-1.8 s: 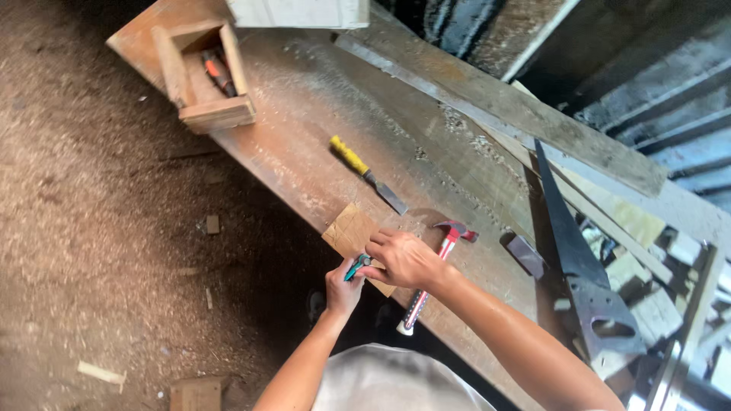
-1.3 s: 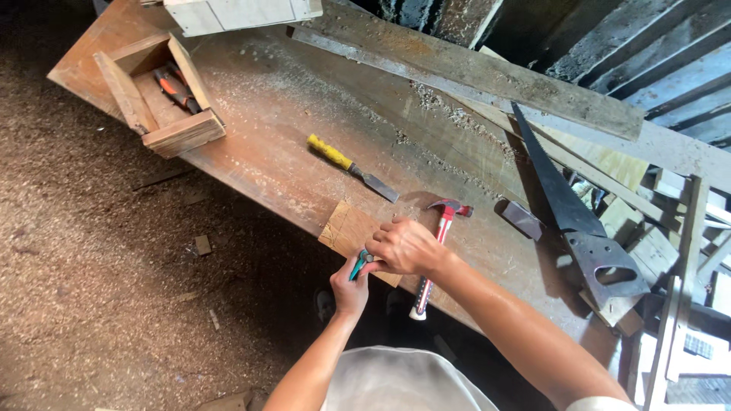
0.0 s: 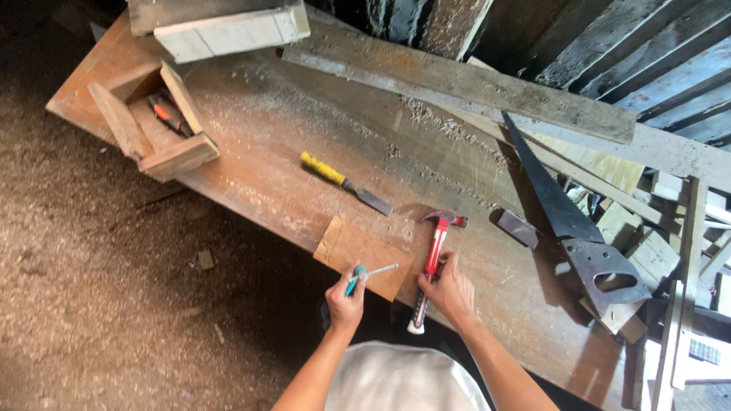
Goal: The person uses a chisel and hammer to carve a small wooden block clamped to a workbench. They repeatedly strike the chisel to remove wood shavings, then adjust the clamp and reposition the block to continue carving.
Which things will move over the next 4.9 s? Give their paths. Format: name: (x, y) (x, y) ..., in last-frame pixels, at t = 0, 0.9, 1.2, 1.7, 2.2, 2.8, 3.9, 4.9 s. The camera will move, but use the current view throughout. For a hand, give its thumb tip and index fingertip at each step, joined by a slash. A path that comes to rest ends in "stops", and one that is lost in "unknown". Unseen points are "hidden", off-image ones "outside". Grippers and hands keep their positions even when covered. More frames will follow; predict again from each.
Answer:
red claw hammer: (435, 253) (465, 228) (462, 210) (468, 209) (452, 235) (444, 234) (445, 252) (447, 210)
teal C-clamp: (356, 279) (363, 280) (367, 282) (370, 282) (370, 280) (368, 282) (372, 285) (368, 279)
left hand: (362, 273)/(357, 261) (378, 274)/(366, 264) stops
right hand: (420, 274)/(444, 259) (472, 241)/(484, 234) (468, 224)/(477, 221) (473, 228)/(476, 223) (471, 236)/(470, 229) (463, 236)/(462, 229) (461, 245)/(456, 238) (462, 236)/(463, 231)

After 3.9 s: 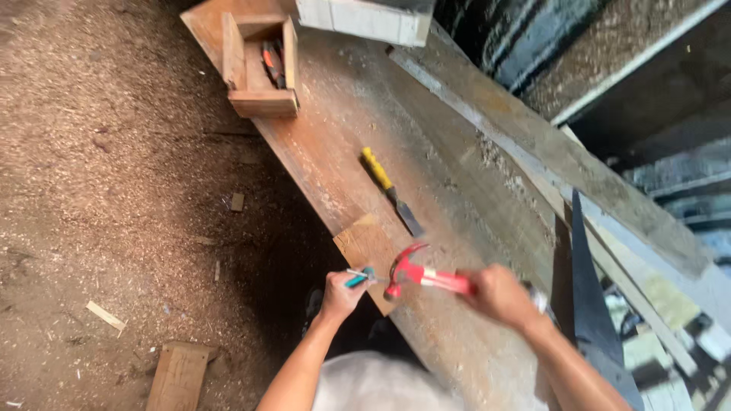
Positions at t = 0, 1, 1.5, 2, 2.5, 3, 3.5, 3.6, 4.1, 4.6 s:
red claw hammer: (440, 280) (462, 244) (462, 249) (456, 266) (448, 259) stops
teal C-clamp: (361, 277) (360, 271) (361, 273) (361, 270) (360, 271) (352, 271) (346, 271) (346, 270) (351, 267) (342, 246)
left hand: (372, 277)/(370, 266) (371, 273)/(366, 262) (372, 272)/(368, 262) (372, 270)/(367, 260) (372, 270)/(367, 258) (361, 269)/(364, 268) (363, 268)/(359, 263) (362, 266)/(358, 264) (363, 274)/(360, 269) (338, 240)/(364, 241)
right hand: (458, 282)/(457, 273) (464, 274)/(468, 271) (467, 269)/(470, 266) (464, 282)/(467, 277) (448, 270)/(459, 267) (337, 268)/(347, 276) (331, 252)/(354, 271) (331, 252)/(352, 272) (346, 262)/(369, 259) (334, 250)/(356, 257)

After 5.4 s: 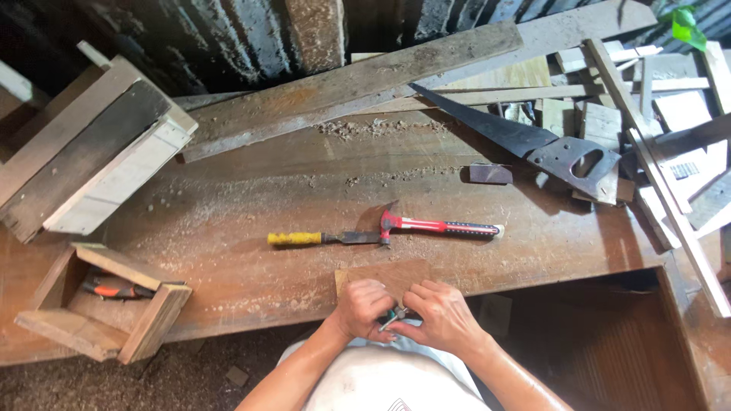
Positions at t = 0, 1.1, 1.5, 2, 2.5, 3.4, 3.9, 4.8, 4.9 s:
teal C-clamp: (392, 315) (401, 314) (401, 317) (397, 312) (399, 310) (421, 318) (425, 323) (412, 316) (412, 317)
left hand: (402, 339)/(387, 307) (394, 317)/(389, 308) (396, 323)/(391, 309) (398, 316)/(385, 303) (395, 307)/(384, 303) (402, 282)/(414, 299) (410, 299)/(418, 305) (393, 283)/(424, 300) (396, 285)/(428, 302)
right hand: (393, 328)/(415, 312) (392, 318)/(415, 311) (393, 320)/(418, 316) (405, 320)/(428, 310) (404, 313)/(420, 298) (427, 320)/(445, 313) (429, 319)/(443, 311) (404, 332)/(412, 295) (404, 333)/(413, 294)

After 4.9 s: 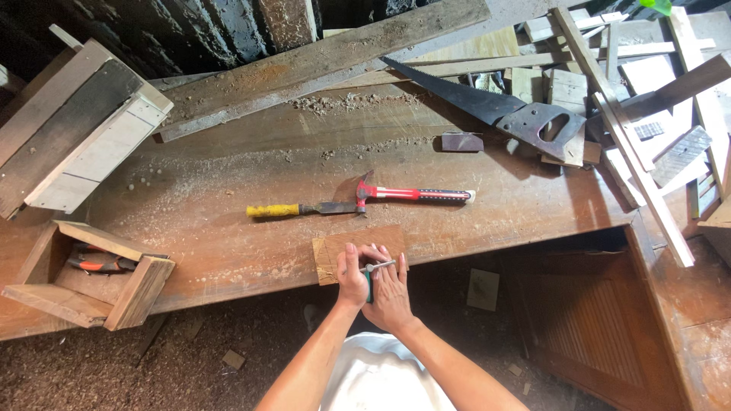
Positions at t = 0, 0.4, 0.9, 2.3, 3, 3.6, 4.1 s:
left hand: (347, 246)/(382, 262) (358, 248)/(380, 263) (388, 274)/(375, 254) (381, 267)/(374, 260) (375, 271)/(365, 277) (375, 277)/(363, 257) (377, 283)/(363, 256)
right hand: (365, 295)/(371, 257) (364, 299)/(369, 260) (375, 279)/(382, 256) (358, 276)/(363, 286) (354, 281)/(375, 275) (362, 280)/(388, 274) (420, 232)/(400, 266)

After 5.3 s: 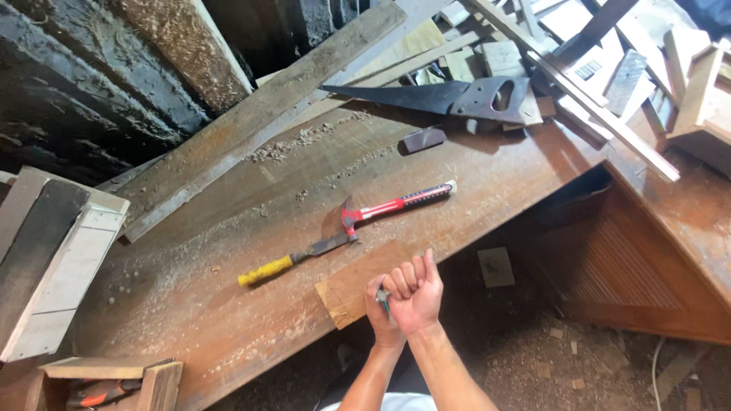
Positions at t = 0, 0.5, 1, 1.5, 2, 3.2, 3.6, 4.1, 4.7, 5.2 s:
teal C-clamp: (383, 300) (382, 299) (385, 301) (379, 301) (379, 302) (367, 333) (377, 326) (383, 317) (380, 320) (376, 323)
left hand: (401, 290)/(382, 278) (401, 305)/(366, 275) (393, 305)/(363, 282) (387, 301)/(360, 282) (387, 298)/(360, 281) (369, 321)/(351, 309) (391, 310)/(367, 312) (380, 306)/(376, 311) (381, 312)/(371, 311) (378, 313)/(367, 312)
right hand: (429, 247)/(423, 279) (389, 302)/(404, 282) (384, 308)/(411, 286) (375, 304)/(406, 294) (377, 305)/(404, 302) (338, 321)/(354, 332) (333, 316)/(351, 322) (327, 319)/(351, 313) (319, 316)/(352, 313) (324, 301)/(350, 305)

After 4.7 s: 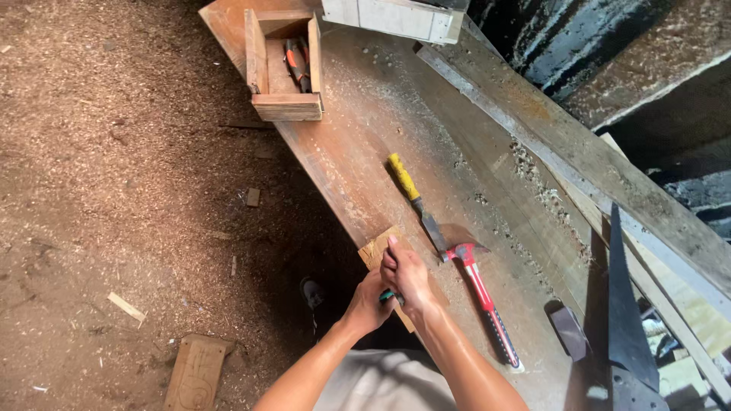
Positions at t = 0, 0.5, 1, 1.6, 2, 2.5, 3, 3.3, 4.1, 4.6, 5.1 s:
left hand: (392, 297)/(395, 287) (392, 294)/(395, 283) (397, 301)/(397, 288) (399, 297)/(399, 286) (398, 298)/(401, 283) (397, 297)/(403, 282) (398, 297)/(400, 288) (400, 298)/(402, 287) (374, 255)/(373, 230) (367, 247)/(369, 237) (417, 173)/(395, 153)
right hand: (392, 237)/(396, 267) (404, 240)/(402, 265) (392, 286)/(392, 270) (412, 310)/(398, 279) (408, 311)/(399, 280) (407, 313)/(410, 280) (404, 313)/(416, 284) (404, 318)/(406, 284) (459, 292)/(487, 290) (464, 295)/(491, 290) (473, 300)/(491, 303)

